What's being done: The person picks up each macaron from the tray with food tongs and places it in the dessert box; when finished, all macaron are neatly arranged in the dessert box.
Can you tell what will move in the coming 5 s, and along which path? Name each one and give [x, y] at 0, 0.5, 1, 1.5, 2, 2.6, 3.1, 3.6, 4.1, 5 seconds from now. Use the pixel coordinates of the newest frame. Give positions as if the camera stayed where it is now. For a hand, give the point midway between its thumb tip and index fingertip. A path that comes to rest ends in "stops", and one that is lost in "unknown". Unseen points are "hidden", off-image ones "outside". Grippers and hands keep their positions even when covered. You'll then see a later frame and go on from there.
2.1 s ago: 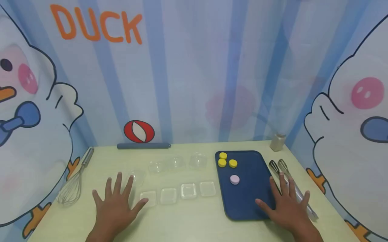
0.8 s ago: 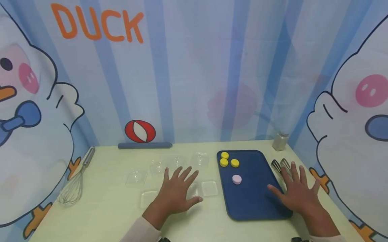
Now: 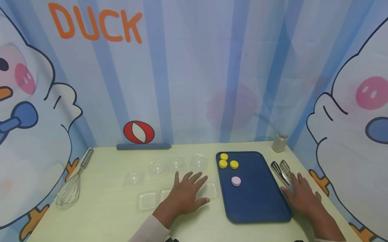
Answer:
metal food tongs: [296, 189] [296, 189] [295, 189] [296, 191] [296, 190] [297, 186] [292, 181] [278, 177] [267, 177] [260, 176]
right hand: [280, 175] [281, 176] [282, 178] [283, 178] [286, 179] [285, 176] [282, 171] [268, 167] [256, 168] [249, 169]

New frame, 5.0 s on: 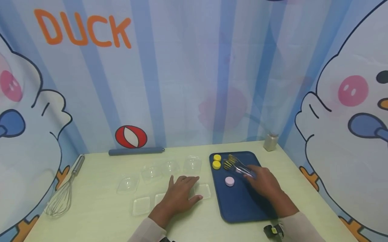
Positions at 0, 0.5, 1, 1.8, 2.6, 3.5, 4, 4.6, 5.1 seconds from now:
metal food tongs: [252, 175] [252, 175] [252, 175] [252, 175] [246, 179] [235, 186] [231, 190] stops
yellow macaron: [227, 165] [227, 165] [228, 164] [228, 163] [221, 168] [206, 180] [203, 184] [202, 187] [202, 188]
right hand: [242, 168] [242, 169] [242, 169] [242, 169] [237, 172] [225, 180] [222, 184] stops

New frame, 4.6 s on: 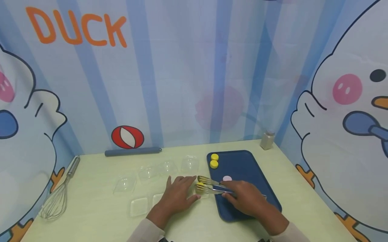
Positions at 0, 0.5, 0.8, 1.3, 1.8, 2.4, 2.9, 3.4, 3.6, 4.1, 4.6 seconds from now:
metal food tongs: [229, 191] [229, 191] [229, 191] [228, 188] [231, 183] [235, 176] stops
left hand: [198, 181] [198, 181] [198, 181] [198, 180] [192, 181] [182, 185] [181, 185] stops
right hand: [219, 184] [219, 184] [219, 184] [219, 180] [223, 175] [228, 168] stops

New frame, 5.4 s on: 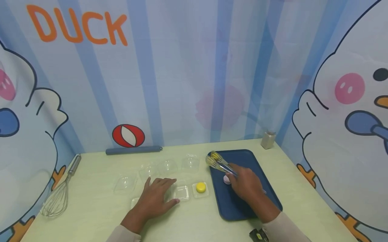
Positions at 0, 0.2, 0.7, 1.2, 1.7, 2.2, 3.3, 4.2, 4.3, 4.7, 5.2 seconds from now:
metal food tongs: [233, 173] [230, 176] [220, 186] [215, 190] [209, 194] [209, 194] [210, 193] [208, 193] [208, 192] [211, 188] [219, 179]
yellow macaron: [211, 160] [207, 161] [192, 176] [187, 182] [180, 188] [181, 188] [183, 190] stops
left hand: [178, 184] [178, 184] [178, 184] [178, 183] [178, 183] [178, 183] [178, 184] [178, 183] [178, 183] [170, 183] [160, 188]
right hand: [225, 166] [222, 167] [211, 179] [207, 184] [200, 186] [200, 187] [200, 186] [199, 186] [199, 185] [203, 179] [212, 172]

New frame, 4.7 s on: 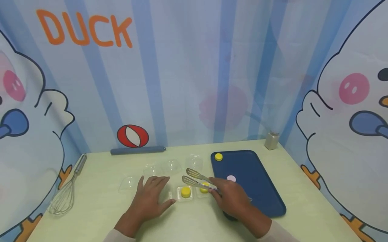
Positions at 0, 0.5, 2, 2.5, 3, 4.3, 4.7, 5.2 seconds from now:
metal food tongs: [215, 188] [222, 180] [236, 168] [236, 168] [236, 169] [215, 179] [205, 187] [197, 193]
yellow macaron: [218, 157] [218, 157] [218, 157] [219, 157] [219, 156] [190, 167] [178, 178] [168, 189]
left hand: [174, 183] [164, 187] unknown
right hand: [207, 179] [215, 172] [230, 162] [230, 163] [230, 163] [208, 172] [199, 179] [191, 185]

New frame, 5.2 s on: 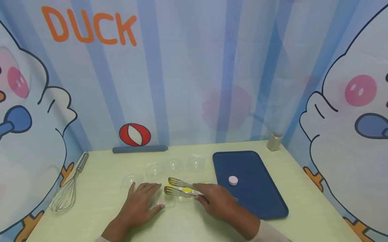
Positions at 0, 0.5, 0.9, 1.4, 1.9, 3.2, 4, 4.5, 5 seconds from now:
metal food tongs: [199, 193] [196, 195] [195, 195] [195, 195] [194, 195] [216, 188] [242, 186] [253, 185] [257, 186]
yellow macaron: [170, 188] [166, 194] [165, 195] stops
left hand: [165, 188] [165, 189] [165, 189] [165, 189] [165, 189] [147, 191] stops
right hand: [193, 185] [190, 188] [188, 189] [189, 190] [188, 190] [208, 181] [231, 176] [242, 176] [246, 178]

